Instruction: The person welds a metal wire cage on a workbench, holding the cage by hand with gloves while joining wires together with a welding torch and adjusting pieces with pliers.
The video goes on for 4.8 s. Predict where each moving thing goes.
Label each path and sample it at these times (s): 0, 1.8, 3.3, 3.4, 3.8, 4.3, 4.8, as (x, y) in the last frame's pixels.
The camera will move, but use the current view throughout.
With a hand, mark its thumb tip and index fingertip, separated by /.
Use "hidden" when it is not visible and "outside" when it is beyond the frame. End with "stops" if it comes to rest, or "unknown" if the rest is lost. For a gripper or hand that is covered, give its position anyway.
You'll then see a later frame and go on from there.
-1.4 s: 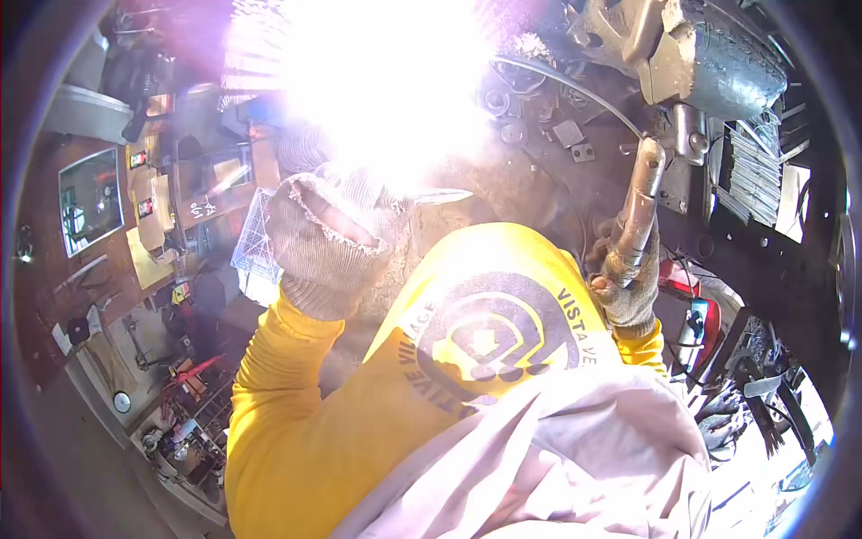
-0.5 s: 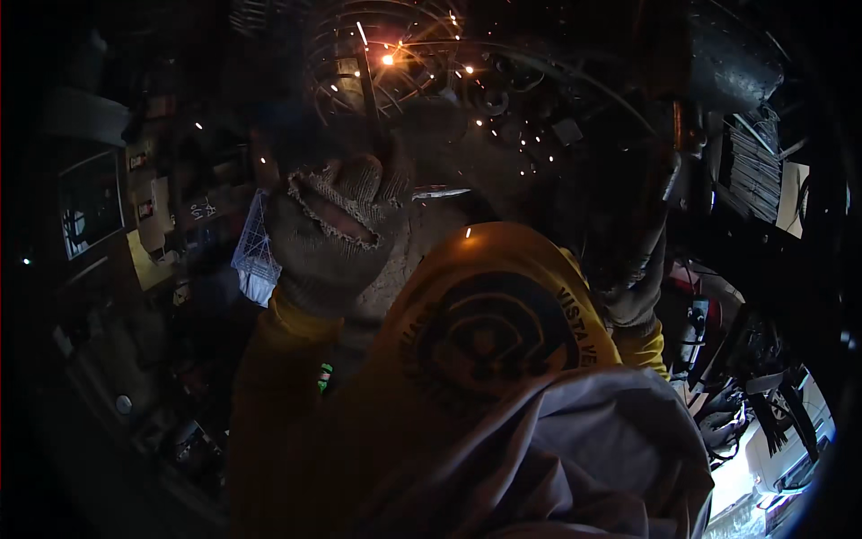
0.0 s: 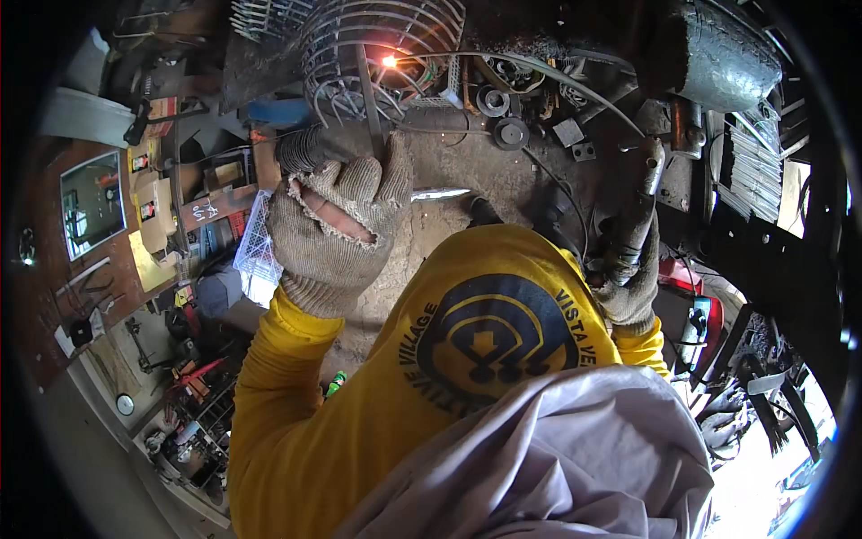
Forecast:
welding electrode holder with rod: (638, 209) (643, 211) (628, 206) (629, 206) (655, 224) (662, 230) (653, 244)
metal chipping hammer: (370, 115) (371, 117) (376, 125) (376, 125) (379, 124) (298, 144) (353, 174)
left hand: (373, 194)/(379, 144) (386, 191)/(385, 145) (322, 202)/(350, 171) (392, 209)/(392, 165) (386, 192)/(400, 138) (303, 195)/(291, 170) (321, 218)/(307, 201)
right hand: (590, 280)/(636, 197) (579, 263)/(651, 195) (585, 281)/(627, 198) (586, 282)/(628, 201) (590, 294)/(647, 199) (580, 299)/(662, 209) (564, 310)/(658, 227)

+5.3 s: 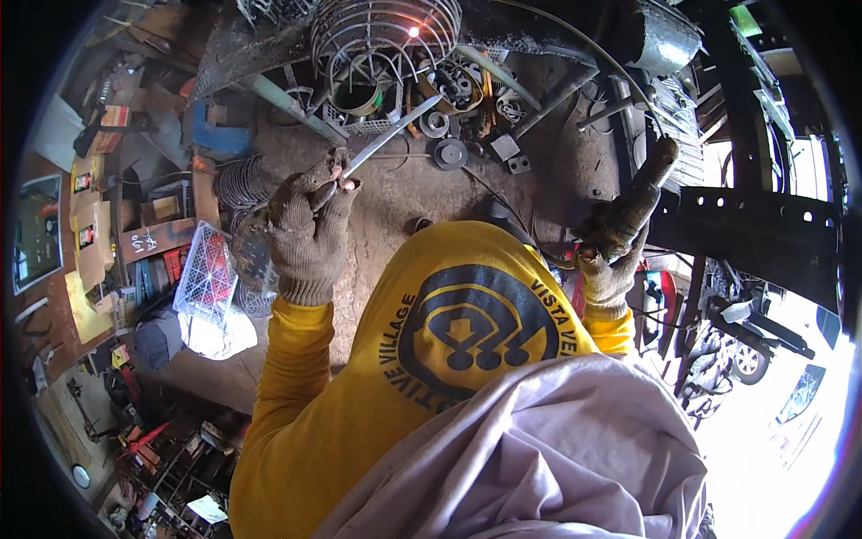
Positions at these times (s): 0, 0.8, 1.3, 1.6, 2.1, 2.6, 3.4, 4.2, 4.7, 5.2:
welding electrode holder with rod: (638, 198) (624, 161) (622, 141) (627, 113) (650, 106) (740, 138) (698, 101) (691, 88) (662, 74) (655, 85)
metal chipping hammer: (377, 143) (358, 127) (389, 143) (399, 144) (338, 160) (340, 161) (331, 153) (357, 148) (379, 150) (384, 146)
left hand: (347, 186)/(334, 170) (324, 173)/(311, 159) (352, 186)/(335, 170) (359, 171)/(350, 157) (295, 184)/(291, 170) (297, 179)/(294, 162) (294, 170)/(292, 153) (318, 159)/(321, 142) (349, 166)/(352, 146) (348, 166)/(352, 145)
right hand: (577, 249)/(632, 195) (596, 221)/(620, 159) (602, 204)/(612, 135) (599, 202)/(614, 111) (572, 190)/(642, 104) (717, 97)/(726, 121) (669, 87)/(715, 102) (687, 99)/(700, 90) (662, 91)/(674, 76) (624, 140)/(661, 122)

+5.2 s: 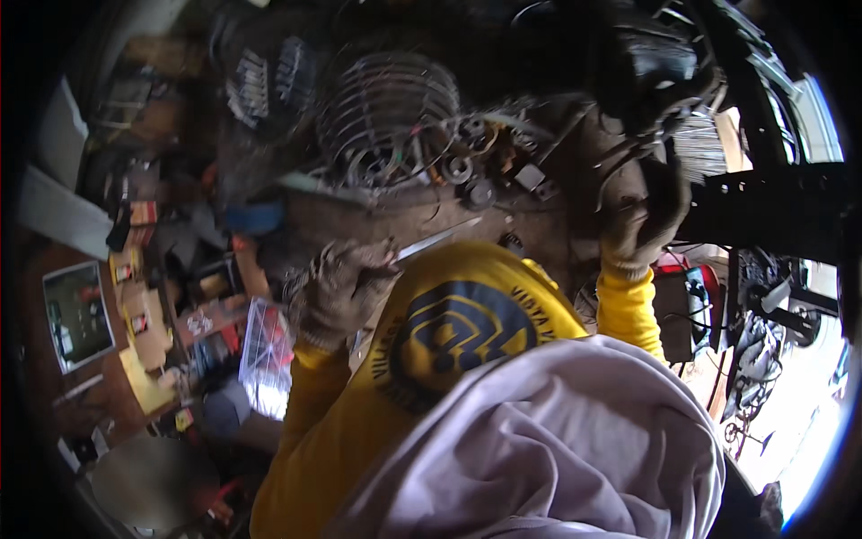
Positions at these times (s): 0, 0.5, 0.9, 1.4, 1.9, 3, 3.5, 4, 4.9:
metal chipping hammer: (415, 248) (438, 242) (432, 238) (454, 233) (452, 198) (453, 222) (451, 206) (454, 215) (470, 161)
round metal wire cage: (388, 119) (388, 119) (388, 119) (388, 119) (385, 125) (383, 130) (384, 137) (385, 140) (382, 131)
left hand: (388, 272)/(386, 255) (425, 249)/(424, 231) (420, 246)/(420, 229) (433, 234)/(438, 208) (370, 182)/(318, 146) (375, 185)/(319, 149) (373, 207)/(330, 176) (381, 205)/(361, 192) (350, 181)/(373, 170)
right hand: (633, 195)/(666, 159) (461, 262)/(449, 229) (457, 256)/(455, 231) (469, 255)/(463, 244) (480, 220)/(473, 186) (474, 239)/(469, 207) (469, 230)/(468, 204) (468, 239)/(469, 215) (416, 163)/(449, 136)

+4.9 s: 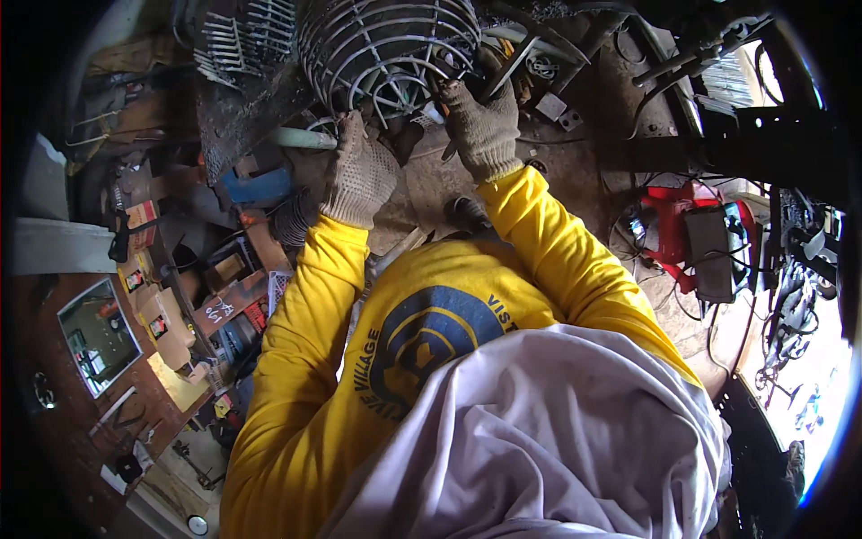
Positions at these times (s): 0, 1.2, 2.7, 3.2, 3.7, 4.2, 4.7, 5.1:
metal chipping hammer: (501, 78) (458, 183) (380, 7) (383, 6) (404, 5) outside (426, 1) outside
left hand: (357, 117)/(383, 100) (433, 223)/(399, 150) outside outside outside outside outside outside
right hand: (437, 84)/(471, 53) (490, 206)/(475, 184) (497, 130)/(487, 117) (440, 86)/(426, 78) (439, 81)/(424, 79) (439, 85)/(433, 81) (438, 87)/(435, 85) (581, 87)/(615, 87)

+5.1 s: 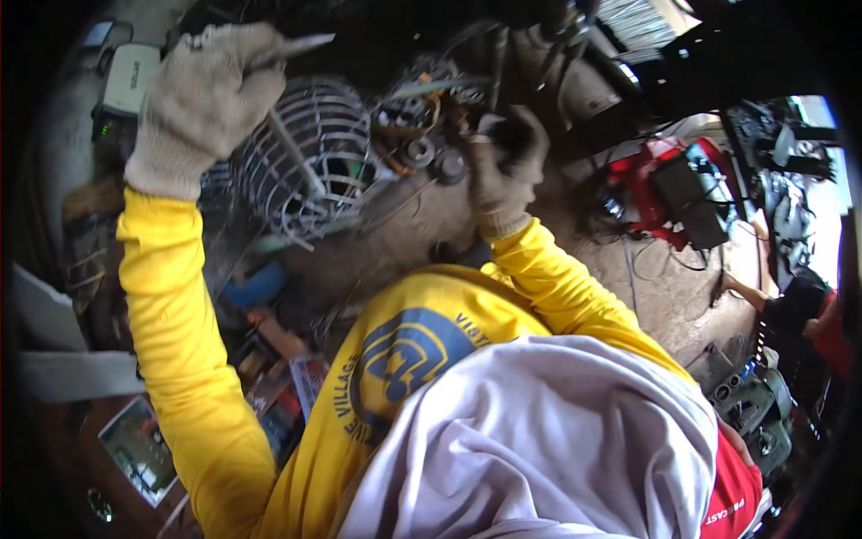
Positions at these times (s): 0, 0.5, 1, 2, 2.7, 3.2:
welding electrode holder with rod: (568, 27) (579, 2) (645, 20) (626, 245) (615, 188) (600, 183)
metal chipping hammer: (284, 135) (262, 80) (287, 142) (304, 152) (285, 153) (284, 145)
left hand: (262, 66)/(275, 53) (266, 66)/(265, 65) (265, 69)/(263, 71) (272, 51)/(263, 35) (253, 72)/(254, 63) (249, 69)/(249, 57)
right hand: (469, 130)/(506, 108) (587, 34)/(575, 17) (613, 8)/outside (592, 245)/(647, 219) (577, 221)/(587, 188) (567, 221)/(565, 200)

